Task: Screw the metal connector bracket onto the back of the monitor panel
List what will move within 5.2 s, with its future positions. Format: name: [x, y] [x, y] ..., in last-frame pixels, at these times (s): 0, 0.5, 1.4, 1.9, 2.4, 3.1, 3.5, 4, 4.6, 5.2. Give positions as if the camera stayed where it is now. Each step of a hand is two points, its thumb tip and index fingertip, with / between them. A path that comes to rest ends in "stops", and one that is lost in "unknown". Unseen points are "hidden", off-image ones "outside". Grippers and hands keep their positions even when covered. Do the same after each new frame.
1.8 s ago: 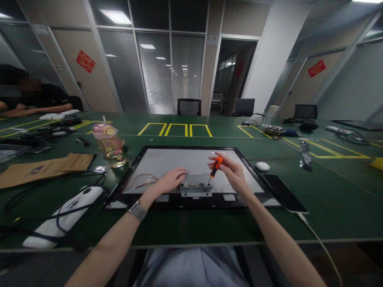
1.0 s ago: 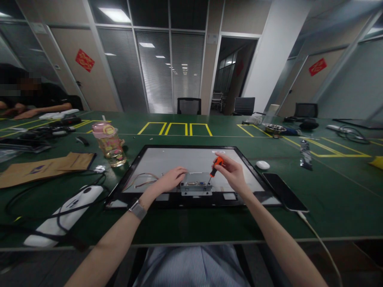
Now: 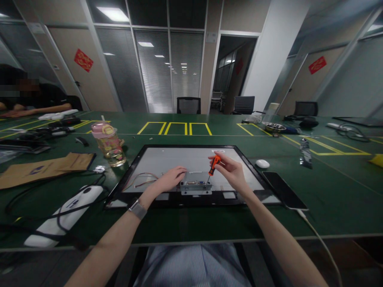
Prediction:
right hand: [217, 166]/[215, 152] [219, 163]/[215, 154] [221, 162]/[216, 158] [223, 160]/[215, 154] [220, 161]/[216, 151] [208, 162]/[202, 159] [211, 157]/[206, 150] [212, 161]/[210, 154] stops

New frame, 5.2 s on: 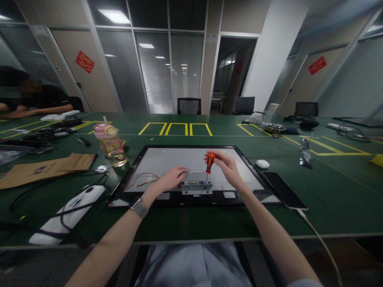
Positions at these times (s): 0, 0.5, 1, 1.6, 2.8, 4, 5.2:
orange and black screwdriver: [209, 167] [209, 168] [208, 167] [210, 170] [209, 168] [201, 169] [194, 170]
right hand: [214, 159]/[208, 153] [210, 162]/[208, 156] [214, 159]/[208, 154] [211, 164]/[209, 161] [211, 163]/[205, 154] [204, 165]/[207, 156] [199, 162]/[193, 157]

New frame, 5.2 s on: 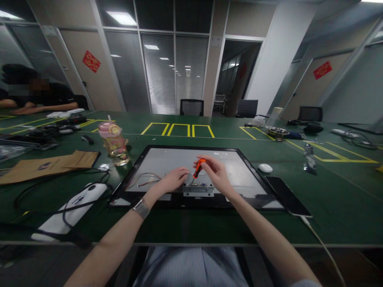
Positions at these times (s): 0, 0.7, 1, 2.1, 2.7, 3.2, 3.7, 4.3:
right hand: [202, 164]/[196, 159] [207, 167]/[202, 156] [205, 169]/[201, 161] [205, 168]/[202, 156] [205, 170]/[202, 162] [207, 167]/[203, 161] [207, 166]/[204, 158] [210, 164]/[203, 161]

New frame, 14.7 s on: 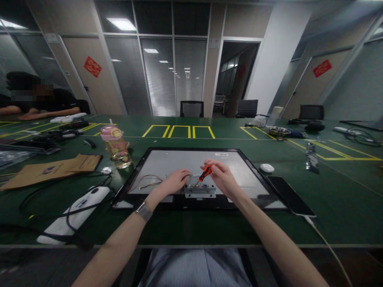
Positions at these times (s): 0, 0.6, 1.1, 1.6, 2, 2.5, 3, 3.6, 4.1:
right hand: [212, 166]/[208, 165] [210, 167]/[206, 163] [207, 171]/[204, 166] [209, 170]/[205, 167] [210, 168]/[202, 165] [210, 168]/[202, 164] [210, 167]/[203, 159] [211, 168]/[206, 154] [211, 168]/[204, 158]

